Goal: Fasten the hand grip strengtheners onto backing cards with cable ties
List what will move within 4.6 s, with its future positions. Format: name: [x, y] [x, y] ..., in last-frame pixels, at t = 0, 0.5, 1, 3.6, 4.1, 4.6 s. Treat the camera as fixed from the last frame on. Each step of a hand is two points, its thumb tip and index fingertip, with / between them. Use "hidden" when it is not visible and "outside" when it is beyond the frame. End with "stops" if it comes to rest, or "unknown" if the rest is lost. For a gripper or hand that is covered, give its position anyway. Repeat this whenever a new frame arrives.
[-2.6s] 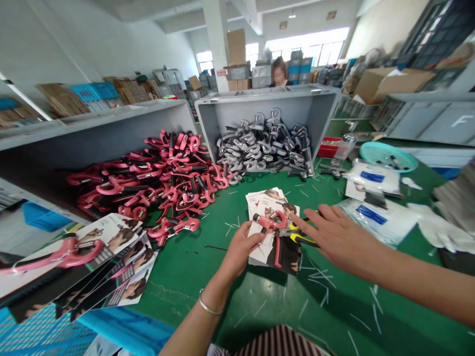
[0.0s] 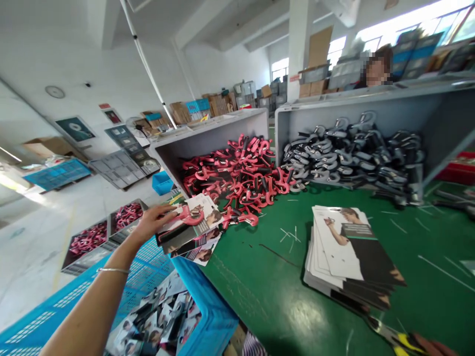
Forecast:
pink hand grip on backing card: [189, 219] [227, 259] stops
pile of carded pink hand grips: [186, 229] [223, 256] [222, 251] stops
printed backing card: [353, 245] [353, 245] [361, 246] [308, 240] stops
left hand: [174, 214]/[173, 208] [220, 252]/[219, 243] [336, 249]/[321, 233] [293, 257]/[292, 250] unknown

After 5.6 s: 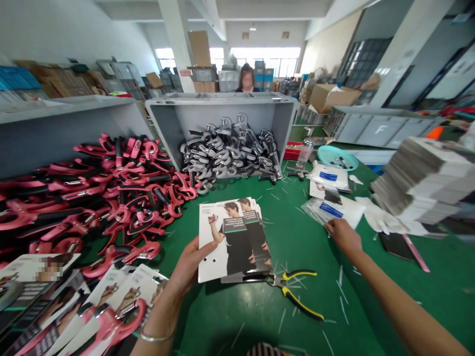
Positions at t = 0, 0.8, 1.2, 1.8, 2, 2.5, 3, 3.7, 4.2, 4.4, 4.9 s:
printed backing card: [224, 240] [206, 249] [207, 255] [219, 254] [220, 254] [226, 250] [227, 251] [227, 250] [225, 253] [225, 254] [234, 236]
white cable tie: [324, 224] [305, 221] [262, 215] [202, 231] [205, 230] [203, 238] [202, 238] [206, 238] hidden hidden hidden
left hand: [219, 241]/[219, 235] [180, 263]/[181, 257] [175, 265]/[181, 257] [197, 244]/[204, 243] [196, 241]/[204, 240] [206, 246]/[205, 240] [202, 259]/[205, 256] [209, 246]/[208, 235] [206, 248]/[203, 238] [190, 246]/[194, 240] [210, 254]/[206, 250]
right hand: [327, 224]/[328, 227] [305, 220]/[305, 226] [259, 214]/[253, 209] [208, 223]/[205, 222] [209, 227]/[205, 227] [204, 231]/[203, 235] [206, 231]/[204, 233] [208, 232]/[207, 234] [211, 240]/[205, 240] [206, 242]/[206, 245] [260, 219]/[256, 217]

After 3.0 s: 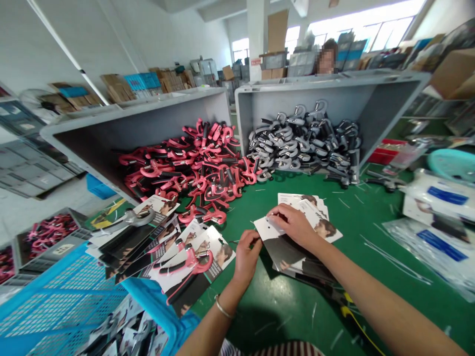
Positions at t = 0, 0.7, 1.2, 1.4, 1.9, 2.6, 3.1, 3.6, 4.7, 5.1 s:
printed backing card: [287, 242] [286, 240] [285, 243] [285, 244] [299, 230] [303, 235] [309, 240] stops
pink and black hand grip: hidden hidden hidden hidden [208, 215] [211, 210] [306, 214] [302, 231] [309, 234] [310, 234]
left hand: [263, 240]/[266, 239] [270, 231]/[269, 221] [269, 232]/[265, 221] [256, 225]/[257, 221] [275, 239]/[267, 234] [217, 211]/[219, 209] [299, 204]/[298, 203] [300, 213]/[306, 213] [303, 224]/[310, 223] [305, 230]/[312, 228]
right hand: [271, 216]/[269, 217] [273, 218]/[271, 220] [275, 226]/[270, 224] [270, 227]/[270, 229] [337, 222]/[330, 218] [329, 247]/[321, 239] [313, 218]/[320, 220] [310, 244]/[308, 242] [307, 233]/[304, 238] [308, 230]/[305, 237]

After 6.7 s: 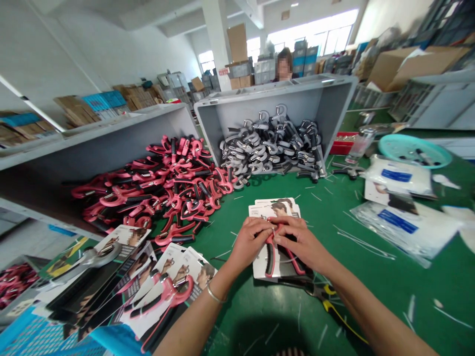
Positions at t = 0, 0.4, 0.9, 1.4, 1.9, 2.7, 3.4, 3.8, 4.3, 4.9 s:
left hand: [272, 230]/[278, 228] [272, 234]/[278, 232] [281, 251]/[285, 253] [267, 273]/[259, 268] [257, 268]/[258, 262] [269, 262]/[275, 262] [267, 261]/[269, 261] [269, 263]/[269, 264] [265, 259]/[265, 266] [265, 265]/[265, 254]
right hand: [276, 237]/[274, 242] [275, 233]/[276, 240] [278, 233]/[272, 223] [277, 271]/[275, 271] [272, 263]/[268, 266] [278, 258]/[282, 262] [274, 260]/[278, 262] [277, 260]/[279, 262] [272, 264]/[274, 262] [272, 261]/[272, 266]

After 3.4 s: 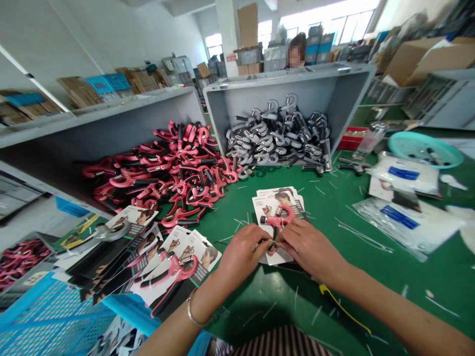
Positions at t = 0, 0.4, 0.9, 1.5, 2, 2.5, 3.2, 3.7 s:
yellow and black cutting pliers: [324, 288] [324, 288] [324, 288] [324, 288] [326, 282] [363, 267] [305, 236] [295, 240]
left hand: [270, 243]/[272, 244] [273, 245]/[273, 246] [269, 241]/[269, 248] [268, 248]/[269, 238] [264, 241]/[254, 228] [260, 233]/[254, 222] [269, 230]/[263, 220] [266, 227]/[264, 220]
right hand: [277, 243]/[281, 245] [280, 244]/[282, 245] [275, 246]/[277, 245] [276, 243]/[275, 248] [335, 300]/[330, 262] [366, 281]/[348, 264] [321, 239]/[304, 225] [319, 237]/[290, 222]

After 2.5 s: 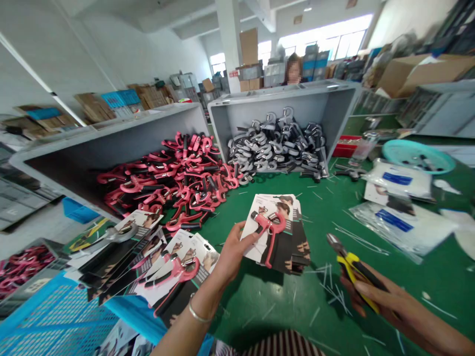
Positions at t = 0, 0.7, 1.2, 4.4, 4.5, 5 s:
yellow and black cutting pliers: [349, 262] [295, 233] [288, 235] hidden hidden [292, 297]
pile of carded pink hand grips: [170, 269] [170, 269] [170, 269] [191, 281] [190, 286] [171, 286]
printed backing card: [268, 232] [275, 229] [275, 229] [187, 292] [188, 295] [172, 292]
pink and black hand grip: [267, 227] [274, 225] [274, 224] [179, 291] [181, 293] [169, 297]
bunch of pink and black hand grips: hidden hidden [183, 228] [183, 228] [192, 227] [210, 226]
left hand: [256, 233]/[252, 224] [265, 232]/[260, 223] [262, 228]/[261, 222] [198, 262]/[190, 242] [193, 261]/[182, 250] [171, 269]/[163, 264]
right hand: [356, 279]/[341, 265] [314, 240]/[298, 227] [312, 238]/[285, 223] [227, 249]/[214, 239] [183, 241]/[180, 239] [212, 240]/[199, 236]

